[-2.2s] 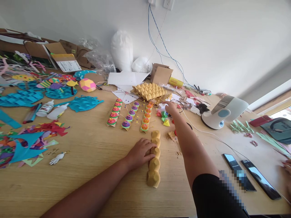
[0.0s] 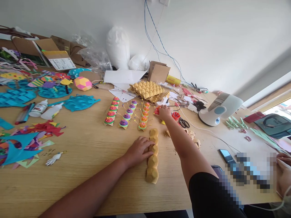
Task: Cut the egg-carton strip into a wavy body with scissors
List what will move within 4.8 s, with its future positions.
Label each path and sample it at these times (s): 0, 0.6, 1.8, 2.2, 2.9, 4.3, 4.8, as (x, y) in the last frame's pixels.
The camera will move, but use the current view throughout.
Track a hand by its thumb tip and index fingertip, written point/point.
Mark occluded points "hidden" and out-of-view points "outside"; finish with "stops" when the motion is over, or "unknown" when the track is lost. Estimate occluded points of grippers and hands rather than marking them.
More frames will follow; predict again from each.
small plastic bag of red clay: (156, 111) (157, 109) (174, 123) (166, 137) (161, 145) (154, 145) (153, 145)
left hand: (154, 153)/(155, 145) (153, 152)/(156, 145) (153, 152)/(155, 144) (152, 151)/(155, 144) (151, 146)/(150, 146) (154, 154)/(151, 155) (154, 156)/(150, 157)
right hand: (154, 114)/(158, 111) (157, 112)/(158, 109) (176, 121)/(171, 122) (166, 140)/(163, 138) (161, 145)/(159, 149) (150, 156)/(153, 153) (152, 154)/(151, 155)

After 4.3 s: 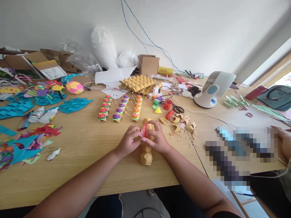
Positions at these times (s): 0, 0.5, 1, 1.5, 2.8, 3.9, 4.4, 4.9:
small plastic bag of red clay: (144, 130) (144, 130) (144, 129) (145, 129) (144, 132) (152, 125) (152, 127) (149, 131)
left hand: (145, 137)/(143, 140) (146, 140)/(142, 142) (144, 136)/(143, 139) (143, 135)/(143, 137) (136, 130)/(137, 132) (147, 145)/(150, 139) (140, 132)/(142, 130) (139, 131)/(141, 128)
right hand: (141, 140)/(146, 138) (143, 138)/(144, 140) (145, 135)/(143, 136) (144, 135)/(144, 137) (143, 135)/(142, 127) (150, 126)/(151, 124) (149, 128)/(151, 125) (144, 134)/(145, 130)

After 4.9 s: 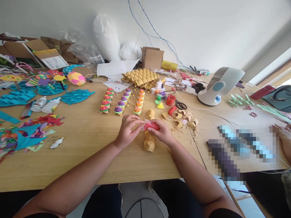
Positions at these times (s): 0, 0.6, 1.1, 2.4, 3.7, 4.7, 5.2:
left hand: (141, 125)/(143, 122) (145, 129)/(147, 123) (146, 129)/(146, 124) (143, 128)/(144, 128) (141, 134)/(142, 121) (144, 135)/(146, 126) (147, 135)/(151, 124)
right hand: (147, 128)/(147, 124) (150, 125)/(151, 124) (149, 127)/(151, 128) (147, 130)/(150, 130) (149, 126)/(144, 123) (150, 126)/(147, 124) (152, 123)/(149, 123)

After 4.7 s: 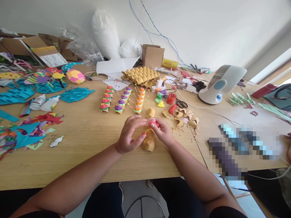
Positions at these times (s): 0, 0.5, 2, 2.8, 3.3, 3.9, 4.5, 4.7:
small plastic bag of red clay: (153, 123) (155, 121) (155, 127) (154, 126) (152, 127) (153, 128) (160, 123) (161, 123)
small piece of red clay: (144, 134) (147, 133) (149, 137) (145, 132) (146, 131) (145, 132) (144, 124) (144, 124)
left hand: (145, 134)/(148, 124) (148, 133)/(152, 122) (149, 137)/(152, 124) (145, 133)/(147, 127) (147, 132)/(150, 128) (147, 132)/(144, 131) (145, 124)/(146, 124) (144, 125)/(145, 125)
right hand: (151, 124)/(148, 123) (153, 122)/(150, 121) (150, 127)/(146, 122) (153, 126)/(152, 124) (152, 125)/(150, 126) (151, 125)/(150, 128) (160, 113)/(159, 118) (161, 113)/(159, 118)

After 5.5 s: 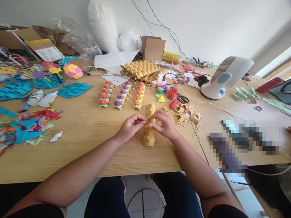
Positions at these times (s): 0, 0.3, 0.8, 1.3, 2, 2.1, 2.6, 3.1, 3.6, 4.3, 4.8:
plain yellow egg-carton strip: (150, 125) (150, 125) (150, 125) (150, 125) (153, 117) (153, 115) (152, 110) (155, 106) (155, 105) (154, 102) (154, 102)
small piece of red clay: (145, 121) (146, 124) (146, 124) (149, 123) (153, 118) (153, 118) (151, 120) (155, 117) stops
left hand: (146, 122)/(146, 122) (147, 123)/(147, 124) (147, 124)/(147, 119) (145, 124)/(146, 118) (150, 131)/(151, 125) (149, 127)/(150, 122) (146, 120)/(145, 116) (145, 118)/(143, 114) (148, 118)/(147, 115) stops
right hand: (149, 124)/(150, 119) (145, 128)/(149, 126) (146, 125)/(147, 125) (150, 123)/(149, 123) (154, 117)/(153, 118) (153, 117)/(153, 118) (152, 119)/(152, 121) (156, 117)/(155, 119) (155, 116)/(155, 118) (153, 117)/(153, 118) (154, 117)/(153, 116)

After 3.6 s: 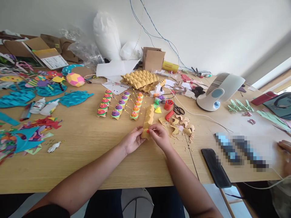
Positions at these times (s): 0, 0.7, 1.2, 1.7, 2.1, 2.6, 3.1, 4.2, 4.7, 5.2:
right hand: (149, 130)/(149, 131) (147, 131)/(148, 131) (148, 130)/(147, 129) (146, 130)/(146, 130) (148, 129)/(148, 127) (144, 131)/(144, 127) (146, 130)/(145, 126) (149, 129)/(151, 128) stops

